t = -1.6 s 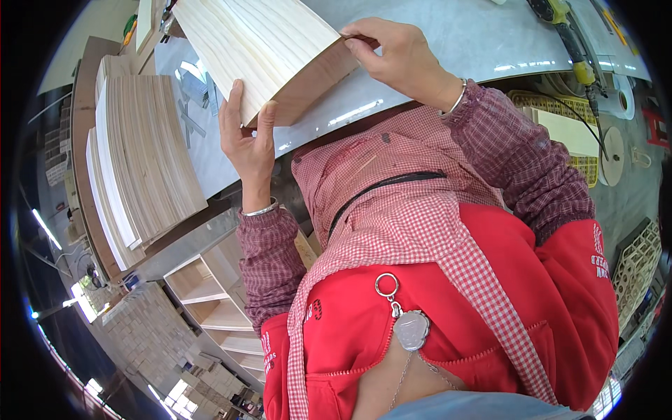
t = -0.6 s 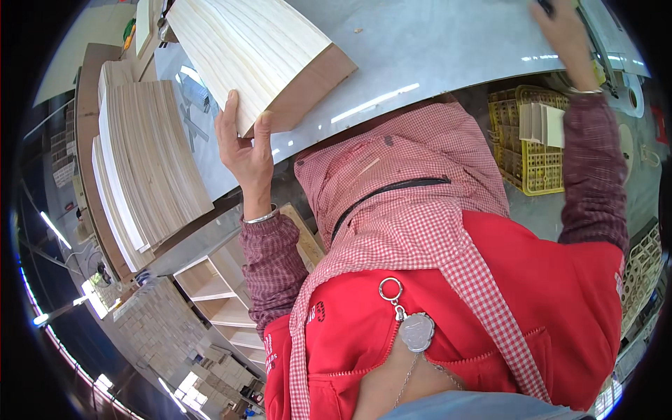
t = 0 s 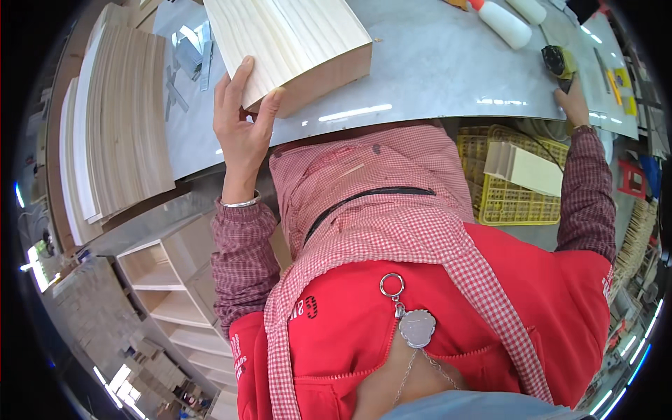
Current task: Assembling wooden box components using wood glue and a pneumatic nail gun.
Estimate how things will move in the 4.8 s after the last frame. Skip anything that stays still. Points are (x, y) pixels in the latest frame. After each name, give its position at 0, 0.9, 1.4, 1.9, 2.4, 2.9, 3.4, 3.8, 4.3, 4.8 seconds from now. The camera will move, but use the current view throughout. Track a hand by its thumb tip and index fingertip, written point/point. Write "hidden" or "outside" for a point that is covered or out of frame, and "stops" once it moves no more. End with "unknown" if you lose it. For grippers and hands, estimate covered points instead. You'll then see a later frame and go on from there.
light wooden box: (289, 37) (289, 32) (287, 32) (289, 32) (283, 38) (276, 47) (270, 51) (270, 53) (257, 54) (257, 53)
yellow pneumatic nail gun: (564, 76) (486, 67) (480, 67) (468, 70) (423, 77) (413, 75) (378, 78) (383, 76) (354, 82) (345, 83)
left hand: (285, 93)/(255, 62) (292, 85)/(264, 56) (295, 86)/(265, 55) (297, 85)/(266, 54) (298, 82)/(267, 54) (275, 98)/(256, 76) (278, 94)/(260, 76) (275, 95)/(259, 76) (276, 90)/(263, 74) (281, 90)/(267, 74)
right hand: (563, 88)/(573, 81) (468, 71)/(480, 78) (458, 74)/(475, 80) (439, 79)/(462, 92) (387, 94)/(416, 109) (379, 104)/(392, 105) (342, 114)/(355, 113) (346, 117)/(358, 104) (304, 130)/(326, 116) (292, 141)/(314, 127)

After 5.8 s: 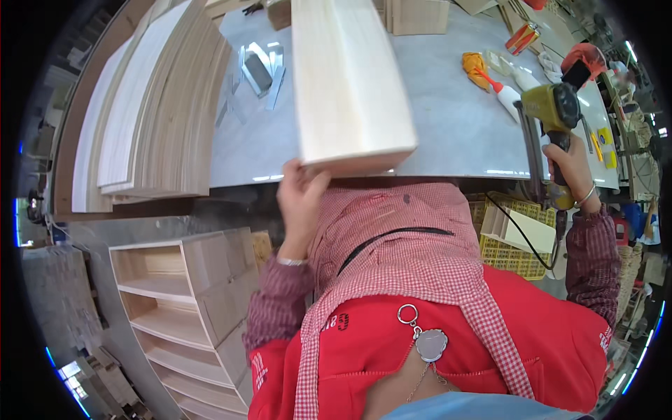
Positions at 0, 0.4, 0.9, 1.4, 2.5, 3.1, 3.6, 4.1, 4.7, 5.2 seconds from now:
light wooden box: (346, 84) (293, 111) (344, 117) (409, 89) (406, 95) (409, 93) (408, 93) (401, 94) (409, 100) (411, 99)
yellow pneumatic nail gun: (550, 131) (547, 131) (544, 132) (551, 152) (551, 152) (551, 152) (551, 152) (560, 143) (566, 151) (566, 151)
left hand: (320, 178)/(306, 159) (293, 231)/(272, 219) (268, 200)/(257, 191) (302, 54)/(295, 45) (386, 140)/(373, 112) (384, 142)/(376, 113) (383, 141)/(376, 111) (385, 140)/(377, 112) (389, 141)/(381, 112) (387, 138)/(388, 109)
right hand: (548, 148)/(549, 147) (548, 148)/(556, 140) (541, 137)/(549, 125) (497, 147)/(497, 125) (456, 130)/(458, 120) (459, 131)/(459, 121) (459, 135)/(457, 121) (548, 137)/(554, 129) (455, 127)/(450, 113) (455, 125)/(448, 113)

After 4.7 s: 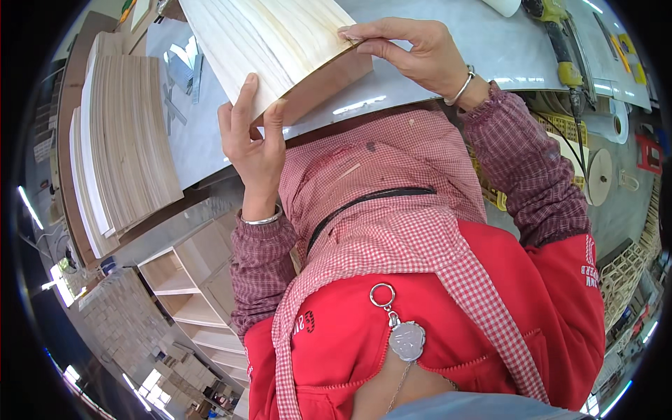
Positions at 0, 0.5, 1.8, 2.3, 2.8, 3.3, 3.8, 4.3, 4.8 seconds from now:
light wooden box: (281, 47) (281, 45) (282, 33) (276, 36) (272, 33) (269, 34) (268, 37) (270, 39) (282, 47)
yellow pneumatic nail gun: (563, 44) (563, 44) (563, 44) (562, 31) (592, 60) (477, 67) (484, 59) (492, 43) (482, 54)
left hand: (286, 101)/(259, 77) (276, 101)/(254, 75) (335, 55)/(346, 33) (334, 57)/(356, 29) (343, 55)/(362, 27) (345, 55)/(353, 27) (347, 54)/(352, 28) (341, 55)/(330, 31) (322, 77)/(268, 62)
right hand: (366, 49)/(343, 36) (370, 44)/(347, 35) (398, 44)/(389, 16) (559, 47)/(570, 33) (593, 77)/(589, 67) (475, 92)/(475, 80) (486, 82)/(475, 72) (499, 84)/(499, 82) (490, 83)/(500, 76)

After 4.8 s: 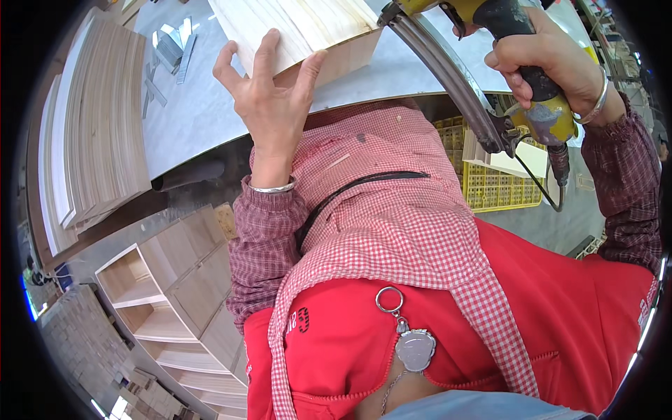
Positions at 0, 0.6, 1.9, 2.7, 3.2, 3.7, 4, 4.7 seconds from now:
light wooden box: (299, 26) (299, 30) (294, 27) (298, 43) (288, 40) (288, 37) (289, 32) (273, 39)
yellow pneumatic nail gun: (488, 44) (485, 47) (429, 44) (417, 54) (353, 61) (340, 62) (311, 71) (242, 112)
left hand: (330, 60)/(281, 38) (329, 56)/(275, 38) (328, 59)/(286, 34) (275, 83)/(258, 62) (278, 81)/(263, 59) (284, 78)/(269, 55) (277, 78)/(269, 53) (259, 86)/(272, 48)
right hand: (490, 67)/(497, 63) (492, 69)/(496, 66) (461, 71)/(445, 66) (469, 70)/(471, 64) (440, 72)/(444, 67) (428, 74)/(438, 73) (417, 83)/(426, 77) (372, 97)/(382, 88)

